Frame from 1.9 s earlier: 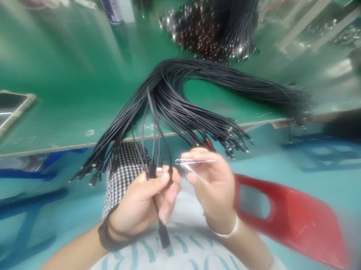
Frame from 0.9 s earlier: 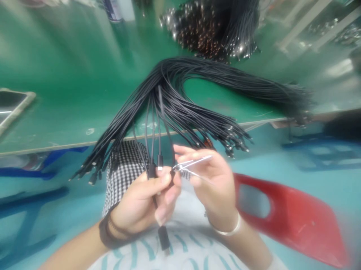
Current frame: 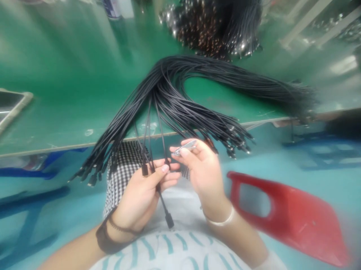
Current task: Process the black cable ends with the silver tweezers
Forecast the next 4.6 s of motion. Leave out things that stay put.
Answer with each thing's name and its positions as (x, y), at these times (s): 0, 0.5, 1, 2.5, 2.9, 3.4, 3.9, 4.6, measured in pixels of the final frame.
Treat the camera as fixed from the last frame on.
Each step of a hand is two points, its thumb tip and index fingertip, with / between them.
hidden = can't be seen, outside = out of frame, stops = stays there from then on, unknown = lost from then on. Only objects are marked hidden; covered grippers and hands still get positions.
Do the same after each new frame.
silver clipper-style tweezers: (184, 149) (182, 145) (184, 146) (180, 146) (239, 122) (175, 157) (187, 159) (190, 160)
small bunch of black cables: (152, 160) (151, 157) (151, 157) (151, 155) (160, 166) (164, 168) (163, 166) (162, 165)
left hand: (171, 166)/(170, 161) (172, 161)/(172, 156) (173, 161)/(175, 159) (176, 162)/(164, 158) (177, 175)/(184, 173) (179, 178)/(179, 170) (178, 175)/(175, 170) (181, 176)/(177, 174)
right hand: (179, 147)/(182, 144) (175, 148)/(179, 143) (179, 146)/(183, 142) (172, 151)/(179, 143) (223, 126)/(227, 121) (169, 161)/(173, 153) (181, 163)/(187, 155) (182, 163)/(189, 156)

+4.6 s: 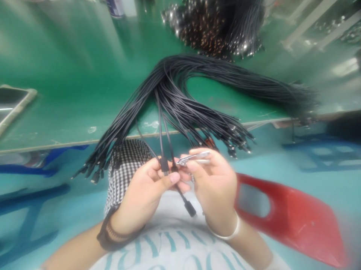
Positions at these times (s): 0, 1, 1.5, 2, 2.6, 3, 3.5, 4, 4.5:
silver clipper-style tweezers: (192, 157) (190, 160) (192, 155) (239, 125) (181, 144) (180, 147) (179, 148) (184, 150) (178, 149)
small bunch of black cables: (165, 162) (161, 165) (162, 164) (158, 164) (162, 161) (159, 159) (158, 160) stops
left hand: (183, 173)/(180, 171) (183, 175)/(170, 174) (182, 173)/(171, 175) (170, 161)/(180, 164) (171, 165)/(172, 162) (168, 164)/(166, 160) (168, 164)/(166, 160) (173, 165)/(161, 165) (171, 164)/(160, 162)
right hand: (185, 161)/(192, 154) (179, 169)/(189, 156) (184, 160)/(192, 151) (225, 130)/(232, 125) (177, 147)/(179, 140) (174, 153)/(180, 143) (172, 152)/(178, 144) (177, 153)/(184, 145) (170, 155)/(178, 145)

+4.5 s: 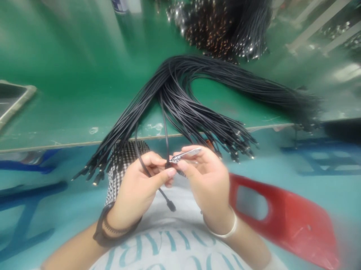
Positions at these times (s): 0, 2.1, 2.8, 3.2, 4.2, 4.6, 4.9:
silver clipper-style tweezers: (185, 154) (187, 163) (185, 162) (196, 156) (187, 170) stops
small bunch of black cables: (160, 165) (153, 167) (159, 160) (166, 162) (162, 167) (163, 167) (165, 169)
left hand: (176, 169)/(164, 167) (167, 184)/(168, 180) (171, 174)/(176, 177) (175, 173)/(184, 177) (171, 179)/(159, 184) stops
right hand: (176, 161)/(184, 151) (176, 174)/(182, 156) (178, 171)/(183, 157) (189, 159)/(196, 151) (176, 176)/(184, 169) (174, 181)/(186, 166) (178, 176)/(187, 166)

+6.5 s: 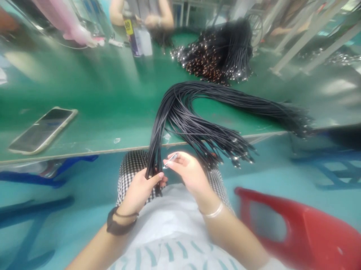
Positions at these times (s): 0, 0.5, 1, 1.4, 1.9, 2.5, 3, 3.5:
silver clipper-style tweezers: (171, 160) (194, 155) (194, 154) (194, 154) (195, 155) stops
thick bunch of black cables: (154, 157) (163, 155) (164, 152) (165, 151) (166, 152) stops
left hand: (166, 172)/(165, 175) (180, 172)/(177, 173) (184, 169)/(180, 175) (184, 170)/(181, 171) (184, 171)/(182, 174) (182, 168)/(185, 182) (186, 170)/(185, 170) (187, 168)/(186, 175)
right hand: (166, 162)/(169, 157) (190, 156)/(194, 150) (187, 158)/(194, 150) (187, 158)/(195, 150) (187, 157)/(192, 153) (187, 158)/(192, 151) (187, 160)/(194, 153) (190, 160)/(196, 154)

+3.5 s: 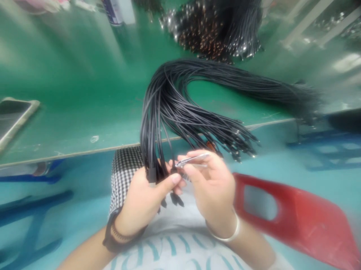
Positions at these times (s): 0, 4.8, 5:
silver clipper-style tweezers: (191, 160) hidden (192, 152)
thick bunch of black cables: (154, 157) hidden (145, 149)

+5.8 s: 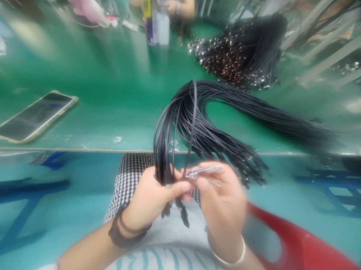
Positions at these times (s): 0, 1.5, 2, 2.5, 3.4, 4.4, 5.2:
silver clipper-style tweezers: (202, 172) (200, 168) (201, 169) (210, 166) (203, 183) (245, 159) (198, 154)
thick bunch of black cables: (165, 161) (167, 164) (167, 164) (166, 163) (168, 165) (171, 169) (173, 172)
left hand: (191, 183)/(182, 181) (190, 179)/(192, 182) (191, 180)/(192, 182) (190, 177)/(190, 178) (183, 178)/(185, 198) (188, 190)/(192, 176) (202, 201)/(200, 194)
right hand: (195, 177)/(202, 169) (196, 170)/(202, 166) (195, 170)/(202, 165) (201, 170)/(210, 162) (190, 187)/(202, 177) (237, 160)/(239, 159) (191, 159)/(195, 150)

